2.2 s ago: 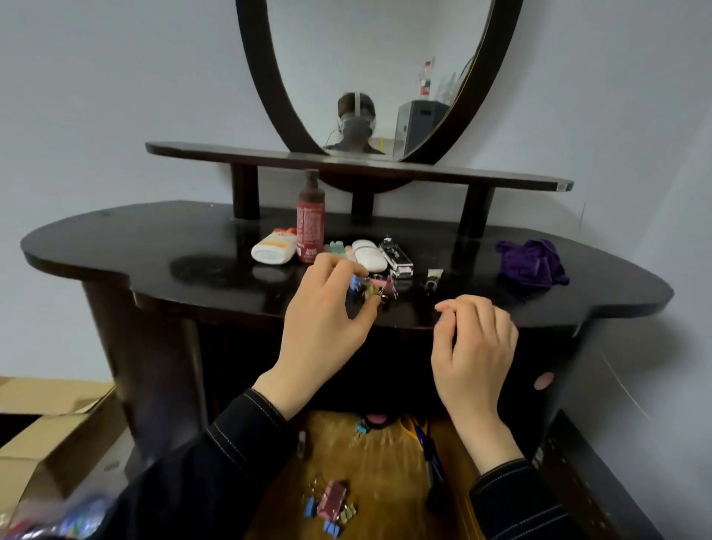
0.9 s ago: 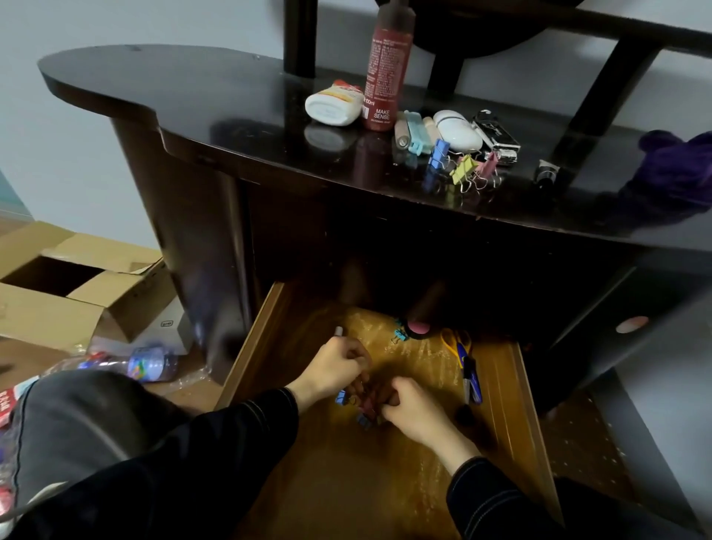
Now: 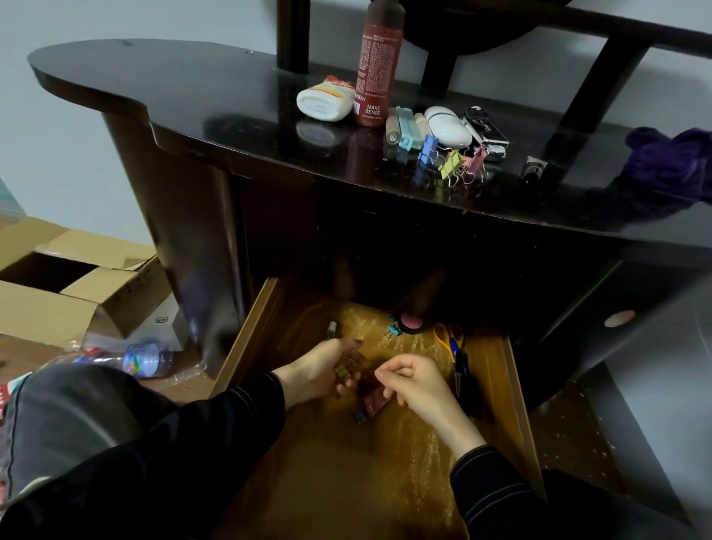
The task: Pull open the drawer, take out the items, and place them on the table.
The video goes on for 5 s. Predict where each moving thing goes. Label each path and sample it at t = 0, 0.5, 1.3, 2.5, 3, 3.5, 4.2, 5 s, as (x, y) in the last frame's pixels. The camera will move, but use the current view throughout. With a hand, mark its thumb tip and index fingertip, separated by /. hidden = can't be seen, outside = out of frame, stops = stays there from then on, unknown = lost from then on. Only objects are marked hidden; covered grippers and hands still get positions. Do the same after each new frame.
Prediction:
small blue binder clip: (360, 416) (360, 416) (352, 394) (318, 354) hidden hidden hidden hidden
small blue binder clip: hidden hidden hidden (331, 392) (338, 361) (339, 365) (339, 371) hidden
small teal binder clip: (394, 328) (394, 328) (394, 328) (394, 328) (394, 328) (391, 329) (347, 356) hidden
left hand: (360, 345)/(365, 367) (357, 354)/(360, 365) (352, 354)/(356, 364) (330, 334)/(335, 337) (346, 337)/(347, 351) (332, 333)/(339, 341) (341, 339)/(350, 352) (327, 326)/(328, 343)
right hand: (379, 373)/(377, 376) (366, 406)/(367, 395) (358, 382)/(359, 390) (345, 395)/(340, 390) (347, 356)/(344, 358) (398, 334)/(401, 319) (349, 356)/(342, 348) (383, 318)/(385, 322)

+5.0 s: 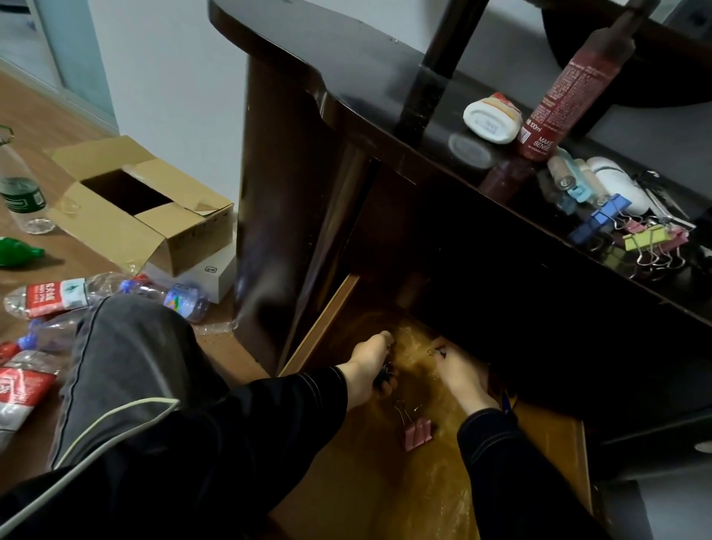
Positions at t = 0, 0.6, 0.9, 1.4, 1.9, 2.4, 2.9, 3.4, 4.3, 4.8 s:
large pink binder clip: (417, 433) (417, 433) (417, 433) (417, 433) (417, 433) (417, 433) (417, 433) (417, 433) (407, 445) (431, 424)
small yellow binder clip: hidden hidden hidden hidden hidden (634, 190) (619, 188) (605, 186) stops
small teal binder clip: hidden hidden (464, 350) (503, 305) (548, 254) (597, 197) (588, 195) (594, 193) stops
small teal binder clip: (441, 353) (452, 405) (561, 385) (703, 260) (678, 262) (696, 258) (674, 249) (654, 240) stops
bunch of colored binder clips: (643, 234) (643, 234) (643, 234) (643, 234) (643, 234) (643, 234) (628, 219) (629, 226) stops
left hand: (390, 341)/(389, 361) (422, 363)/(419, 378) (517, 348)/(484, 376) (644, 183)/(594, 197) (670, 218)/(661, 183) (586, 237)/(628, 186) (599, 225)/(623, 188) (595, 221)/(602, 176) (387, 389)/(397, 382) (384, 361)/(395, 355)
right hand: (442, 349)/(440, 353) (456, 403)/(460, 406) (566, 381)/(579, 390) outside outside (692, 257)/(710, 214) (611, 226)/(635, 177) outside (411, 427)/(414, 428) (441, 404)/(441, 409)

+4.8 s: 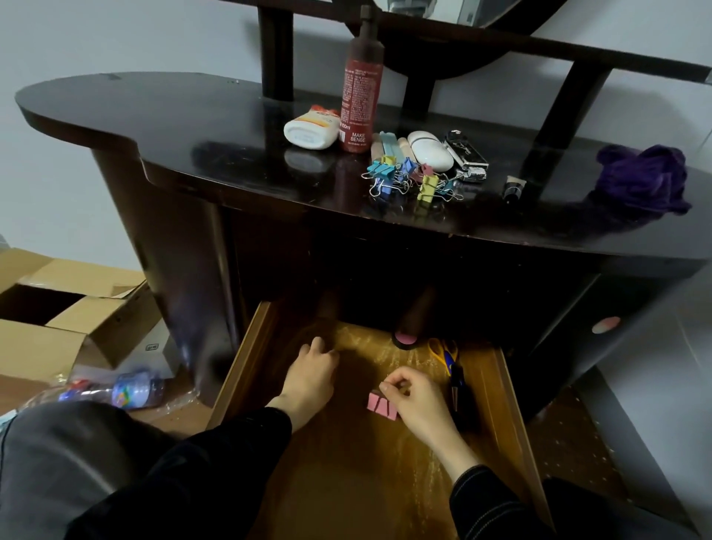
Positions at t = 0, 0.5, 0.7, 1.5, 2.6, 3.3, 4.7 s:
large pink binder clip: (383, 405) (409, 373) (441, 363) (462, 199) (472, 197) stops
small clear bottle with white cap: (317, 345) (372, 385) (401, 376) (346, 166) (362, 155) stops
black makeup brush: (455, 399) hidden hidden hidden (460, 382) (372, 380) (424, 351)
orange and blue scissors: (448, 360) (448, 360) (448, 360) (448, 360) (448, 360) (448, 360) (490, 363)
left hand: (326, 367)/(336, 357) (376, 385)/(378, 374) (389, 388)/(399, 374) (343, 170)/(348, 160) (373, 401)/(383, 401) (383, 381)/(382, 391) (432, 357)/(445, 361)
right hand: (382, 384)/(383, 388) (414, 374)/(429, 386) (449, 366)/(466, 377) (477, 167)/(491, 174) (437, 404)/(444, 378) (377, 410)/(382, 406) (533, 318)/(531, 309)

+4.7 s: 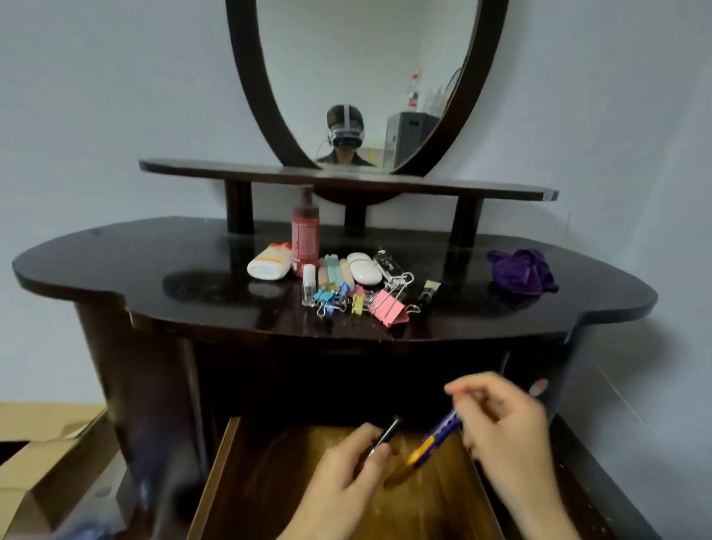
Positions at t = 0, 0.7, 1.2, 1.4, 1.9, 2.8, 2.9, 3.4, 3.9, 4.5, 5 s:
black makeup brush: (382, 441) (408, 234) (430, 270) (433, 292) (441, 291) (441, 291) (441, 291) (441, 291) (441, 291) hidden hidden
orange and blue scissors: (432, 442) (456, 276) (451, 277) (451, 277) (452, 283) (445, 280) stops
small black jar with pink lid: (375, 433) (375, 433) (375, 433) (375, 433) (375, 433) (372, 433) (369, 435) (388, 480) (458, 313) (437, 302) (435, 305)
left hand: (384, 446)/(396, 447) (413, 255)/(428, 232) (425, 254)/(443, 247) (441, 266)/(453, 257) (418, 289)/(431, 279) (315, 472)/(322, 460) (317, 472)/(322, 460) (335, 453)/(339, 455) (361, 359)/(364, 327) (361, 353)/(362, 330) (360, 353)/(360, 332)
right hand: (453, 397)/(445, 391) (483, 282)/(483, 277) (477, 285)/(479, 278) (474, 285)/(476, 279) (476, 290)/(480, 283) (363, 440)/(365, 426) (360, 439)/(366, 430) (374, 490)/(382, 470) (451, 329)/(450, 302) (431, 308)/(440, 285) (459, 300)/(457, 285)

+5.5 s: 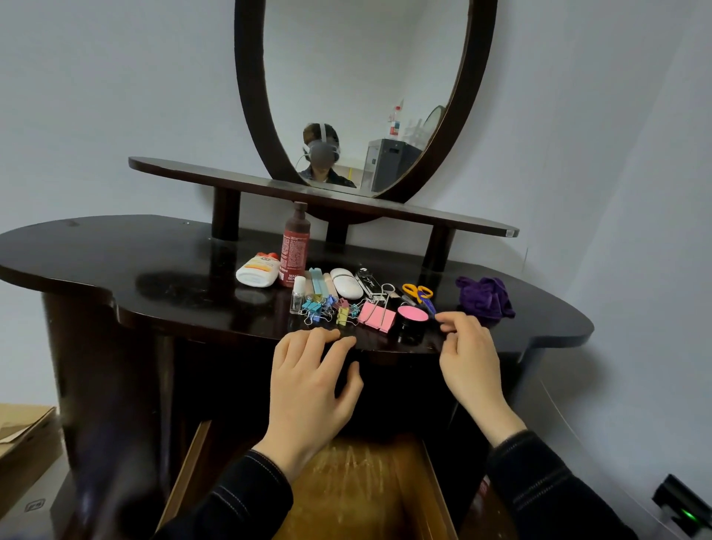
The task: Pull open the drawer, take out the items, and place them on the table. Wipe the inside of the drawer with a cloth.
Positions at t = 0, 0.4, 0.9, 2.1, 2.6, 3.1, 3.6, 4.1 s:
purple cloth: (484, 297) (484, 297) (473, 297) outside (281, 475) (237, 455) (237, 438) (233, 444)
left hand: (352, 360)/(349, 341) (399, 354)/(390, 348) (398, 357)/(390, 348) outside/(347, 487) (182, 447)/(179, 437) (202, 446)/(195, 452) (201, 445)/(193, 457) (200, 445)/(192, 458)
right hand: (455, 335)/(438, 316) (476, 308)/(466, 301) (476, 305)/(481, 293) (347, 491)/(320, 506) (272, 484)/(273, 463) (228, 463)/(232, 448) (234, 444)/(235, 434) (234, 439)/(233, 437)

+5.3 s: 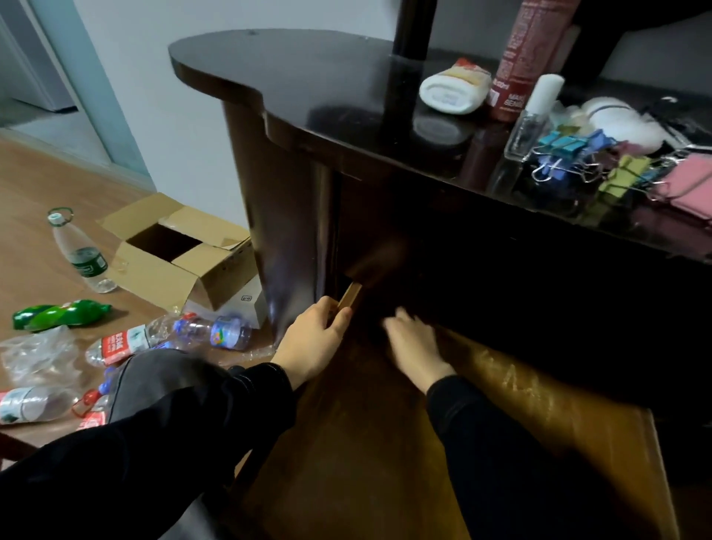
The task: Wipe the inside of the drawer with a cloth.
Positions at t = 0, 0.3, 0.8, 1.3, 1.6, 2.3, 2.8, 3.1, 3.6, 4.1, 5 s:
purple cloth: (384, 330) (365, 361) (360, 364) (388, 323) (374, 360) (357, 353) (350, 361) (326, 416) (317, 427) (309, 453) (358, 371)
right hand: (391, 335)/(382, 320) (374, 361)/(359, 345) (371, 366)/(356, 348) (394, 321)/(390, 313) (389, 365)/(373, 336) (367, 364)/(352, 337) (361, 370)/(346, 345) (341, 413)/(319, 399) (330, 424)/(311, 408) (330, 448)/(299, 438) (363, 379)/(348, 351)

